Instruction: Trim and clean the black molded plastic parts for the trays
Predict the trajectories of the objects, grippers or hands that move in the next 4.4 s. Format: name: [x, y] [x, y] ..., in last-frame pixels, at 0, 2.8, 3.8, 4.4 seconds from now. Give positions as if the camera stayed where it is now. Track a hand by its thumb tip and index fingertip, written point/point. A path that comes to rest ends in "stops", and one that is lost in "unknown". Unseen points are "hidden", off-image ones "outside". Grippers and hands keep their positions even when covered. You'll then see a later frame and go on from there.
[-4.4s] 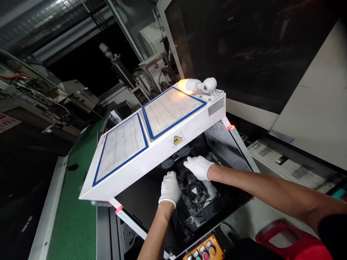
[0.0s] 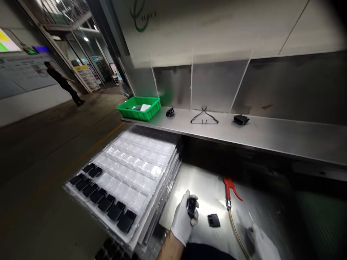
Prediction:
black molded plastic part: [191, 207] hidden [197, 221] [194, 212]
white utility knife: [253, 224] [214, 255] [211, 254] [245, 257]
right hand: [251, 220]/[249, 230] [202, 242]/outside [205, 256]/outside [235, 245]/[228, 258]

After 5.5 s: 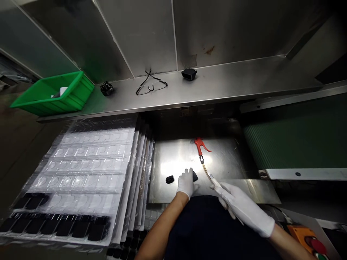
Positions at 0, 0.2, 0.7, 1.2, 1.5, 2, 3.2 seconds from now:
black molded plastic part: [194, 176] [194, 175] [185, 181] [181, 192] [179, 191] [181, 195] [175, 180]
white utility knife: [223, 193] [224, 191] [214, 175] [198, 180] [200, 180] [211, 172] [208, 177]
left hand: [196, 181]/[191, 171] [198, 179]/[194, 173] [180, 180]/[193, 172] [161, 188]/[195, 183] [159, 184]/[194, 183] [162, 186]/[194, 184] [173, 177]/[178, 169]
right hand: [213, 184]/[214, 194] [212, 184]/[216, 195] [210, 177]/[213, 190] [205, 182]/[211, 197] [205, 182]/[210, 194] [214, 172]/[217, 180] [196, 158]/[202, 150]

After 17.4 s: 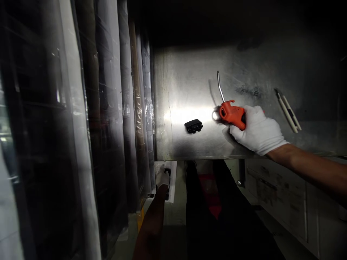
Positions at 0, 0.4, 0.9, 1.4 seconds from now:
black molded plastic part: [167, 172] [198, 170] [201, 131] hidden
left hand: [171, 168]/[168, 168] [200, 169]/[191, 160] [209, 130]/[200, 121] unknown
right hand: [229, 125]/[240, 114] [231, 125]/[238, 113] [233, 124]/[240, 115] [238, 127]/[242, 118]

